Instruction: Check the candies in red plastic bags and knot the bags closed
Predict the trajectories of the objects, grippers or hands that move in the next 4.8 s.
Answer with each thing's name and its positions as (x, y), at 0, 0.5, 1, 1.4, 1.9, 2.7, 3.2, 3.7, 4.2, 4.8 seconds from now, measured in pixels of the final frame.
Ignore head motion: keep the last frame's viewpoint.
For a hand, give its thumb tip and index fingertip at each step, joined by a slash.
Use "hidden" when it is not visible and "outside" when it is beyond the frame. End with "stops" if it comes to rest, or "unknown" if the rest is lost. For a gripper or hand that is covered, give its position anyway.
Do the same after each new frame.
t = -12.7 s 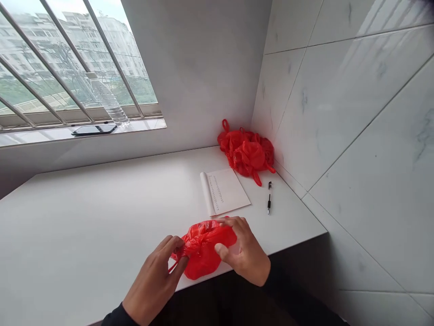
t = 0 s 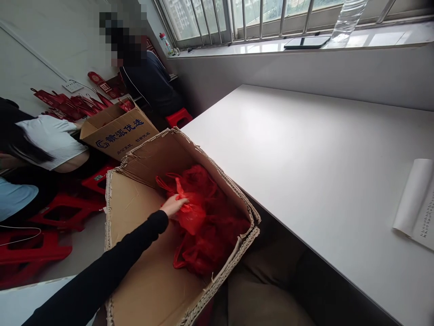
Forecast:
red plastic candy bag: outside outside outside outside outside (353, 194) (383, 206) (417, 216) (403, 216) (383, 219)

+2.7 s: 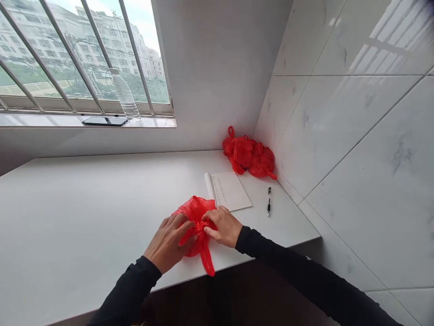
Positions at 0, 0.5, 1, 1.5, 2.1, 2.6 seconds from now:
red plastic candy bag: (197, 226) (207, 225) (210, 225) (201, 234) (203, 240) (202, 239)
left hand: (192, 233)/(196, 227) (192, 226)/(194, 222) (189, 236)/(184, 217) (164, 253)/(152, 226) (165, 254)/(163, 238) (197, 249)/(196, 256)
right hand: (206, 229)/(203, 223) (224, 225)/(222, 220) (243, 216)/(241, 220) (239, 260)/(230, 252) (212, 241)/(207, 210) (194, 258)/(187, 227)

